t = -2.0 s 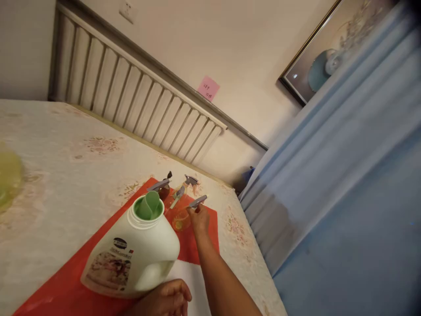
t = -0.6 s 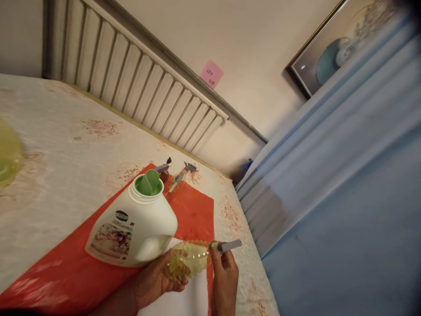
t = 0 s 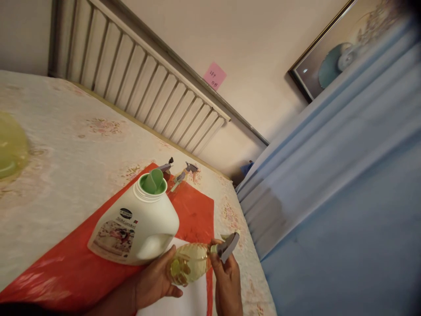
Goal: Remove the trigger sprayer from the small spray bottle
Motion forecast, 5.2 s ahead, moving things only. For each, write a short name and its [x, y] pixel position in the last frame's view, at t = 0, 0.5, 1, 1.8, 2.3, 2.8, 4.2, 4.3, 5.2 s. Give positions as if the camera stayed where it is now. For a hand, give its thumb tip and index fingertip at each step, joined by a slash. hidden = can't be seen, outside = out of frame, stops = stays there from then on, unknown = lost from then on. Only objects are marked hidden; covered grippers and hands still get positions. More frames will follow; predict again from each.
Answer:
yellow translucent spray bottle: [189, 262] [192, 263] [190, 265] [189, 262] [188, 263] [188, 264] [185, 286] [185, 286] [186, 264]
gray and pale yellow trigger sprayer: [227, 247] [230, 246] [229, 243] [225, 241] [224, 244] [224, 245] [222, 242] [224, 241] [215, 244]
left hand: [177, 246]/[192, 256] [180, 257]/[192, 252] [177, 247]/[190, 263] [176, 244]/[188, 259] [177, 245]/[189, 262] [177, 245]/[188, 261] [182, 287]/[195, 270] [181, 293]/[193, 272] [174, 283]/[188, 246]
right hand: [213, 251]/[212, 242] [218, 248]/[224, 239] [217, 250]/[222, 235] [218, 252]/[222, 234] [217, 253]/[225, 232] [215, 249]/[223, 233] [219, 247]/[230, 231] [222, 245]/[232, 232] [212, 249]/[224, 233]

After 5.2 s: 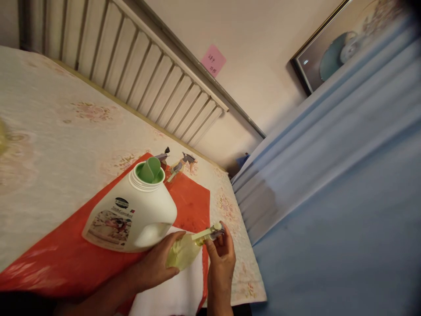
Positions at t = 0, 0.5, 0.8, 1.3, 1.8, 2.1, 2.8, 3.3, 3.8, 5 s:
gray and pale yellow trigger sprayer: [212, 232] [215, 231] [204, 235] [213, 236] [218, 236] [226, 235] [254, 232] [247, 236] [208, 229] [195, 219]
right hand: [210, 237]/[220, 222] [211, 237]/[222, 222] [205, 243]/[215, 224] [213, 240]/[223, 223] [217, 242]/[225, 225] [224, 242]/[234, 227] [248, 237]/[255, 232] [239, 234]/[243, 233] [207, 225]/[206, 226] [196, 235]/[196, 232]

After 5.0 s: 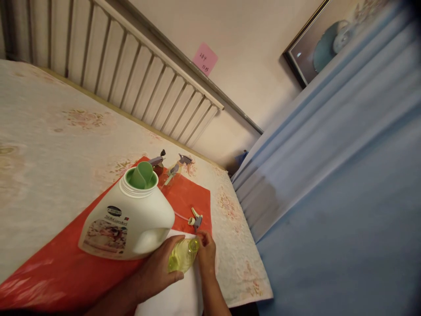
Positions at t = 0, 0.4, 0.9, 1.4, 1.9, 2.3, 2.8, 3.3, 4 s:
yellow translucent spray bottle: [184, 255] [181, 255] [179, 255] [176, 255] [178, 256] [178, 255] [184, 251] [163, 280] [123, 299]
left hand: [173, 272]/[184, 237] [175, 270]/[183, 238] [180, 266]/[175, 238] [176, 268]/[171, 239] [176, 270]/[172, 240] [178, 269]/[173, 240] [185, 266]/[180, 239] [168, 295]/[155, 261] [128, 314]/[115, 282]
right hand: [197, 237]/[197, 234] [190, 245]/[188, 246] [194, 245]/[189, 243] [194, 247]/[189, 247] [194, 249]/[189, 248] [193, 248]/[188, 254] [193, 247]/[187, 251] [193, 249]/[187, 247] [191, 251]/[185, 252]

